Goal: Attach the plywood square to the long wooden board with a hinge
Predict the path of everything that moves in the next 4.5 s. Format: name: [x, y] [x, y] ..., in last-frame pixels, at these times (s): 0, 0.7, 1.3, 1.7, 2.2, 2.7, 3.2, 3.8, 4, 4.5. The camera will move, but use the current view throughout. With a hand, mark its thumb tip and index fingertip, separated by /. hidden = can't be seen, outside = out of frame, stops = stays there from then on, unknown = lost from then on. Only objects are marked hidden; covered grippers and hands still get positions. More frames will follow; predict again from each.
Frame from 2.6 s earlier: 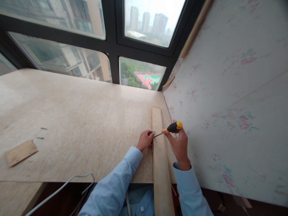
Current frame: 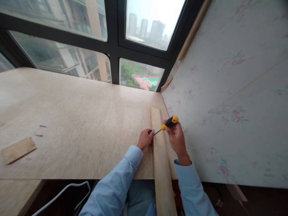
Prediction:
yellow and black screwdriver: [166, 125] [167, 124] [167, 124] [169, 124] [175, 125] [169, 136] [168, 135] [168, 137] [167, 133] [167, 133]
left hand: [153, 132]/[154, 133] [153, 132]/[154, 133] [155, 132]/[154, 132] [156, 132]/[154, 133] [155, 132]/[153, 130] [154, 132]/[152, 131] [153, 133]/[152, 132] [153, 138]/[151, 134] [152, 144]/[152, 137] [153, 150]/[154, 137]
right hand: [166, 126]/[170, 118] [162, 125]/[168, 120] [163, 125]/[167, 121] [164, 127]/[166, 122] [170, 124]/[172, 126] [166, 135]/[167, 135] [166, 137]/[167, 134] [167, 139]/[167, 135] [169, 141]/[169, 137] [153, 138]/[153, 132]

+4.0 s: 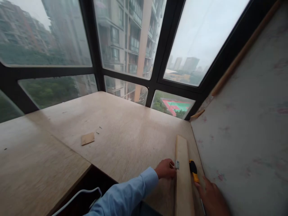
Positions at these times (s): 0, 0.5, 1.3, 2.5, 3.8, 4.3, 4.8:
plywood square: [88, 139] [88, 139] [88, 139] [88, 139] [167, 157] [170, 158] [170, 160]
left hand: [175, 174]/[175, 166] [175, 181]/[178, 167] [142, 157]/[147, 151] [94, 142]/[84, 135] [169, 157]/[165, 155] [170, 156]/[168, 154] [172, 157]/[171, 156]
right hand: [196, 180]/[197, 175] [176, 168]/[177, 160] [179, 170]/[179, 165] unknown

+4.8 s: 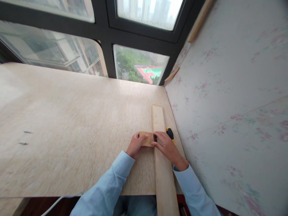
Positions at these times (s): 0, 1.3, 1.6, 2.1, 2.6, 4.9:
small dark screw: [27, 132] [27, 132] [27, 132] [27, 132] [27, 132] [40, 135]
left hand: [148, 136]/[147, 134] [152, 138]/[148, 133] stops
right hand: [153, 141]/[152, 132] [155, 143]/[150, 139] [156, 142]/[154, 134] [155, 142]/[153, 136] [155, 142]/[152, 137] [41, 136]/[45, 135]

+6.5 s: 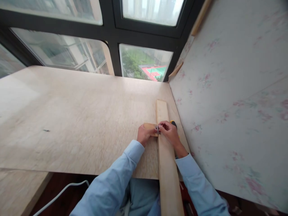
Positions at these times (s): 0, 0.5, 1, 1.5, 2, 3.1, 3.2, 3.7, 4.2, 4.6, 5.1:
yellow and black screwdriver: [175, 126] [175, 126] [175, 126] [175, 126] [175, 126] [175, 126] [175, 126] [175, 126] [177, 134] [187, 127] [181, 118]
right hand: [159, 126]/[158, 126] [158, 126]/[158, 126] [158, 126]/[157, 126] [158, 127]/[156, 128] [158, 127]/[156, 123] [158, 126]/[155, 126] [158, 126]/[155, 127] [162, 127]/[161, 125] [174, 132]/[174, 132] [185, 124]/[181, 124] [176, 120]/[179, 111]

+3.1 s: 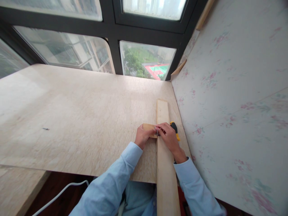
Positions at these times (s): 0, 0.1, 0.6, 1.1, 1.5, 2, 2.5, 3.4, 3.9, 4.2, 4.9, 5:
yellow and black screwdriver: [176, 131] [176, 131] [176, 131] [177, 136] [187, 131] [180, 123] [175, 121] [170, 120] [170, 120] [165, 122] [164, 120] [164, 119]
right hand: [157, 127]/[154, 128] [157, 127]/[155, 128] [161, 129]/[160, 126] [174, 134]/[175, 133] [185, 126]/[182, 126] [176, 123]/[179, 112] [171, 122]/[171, 115] [166, 121]/[169, 108] [161, 120]/[170, 110] [162, 123]/[168, 109] [159, 120]/[169, 108] [158, 119]/[171, 106]

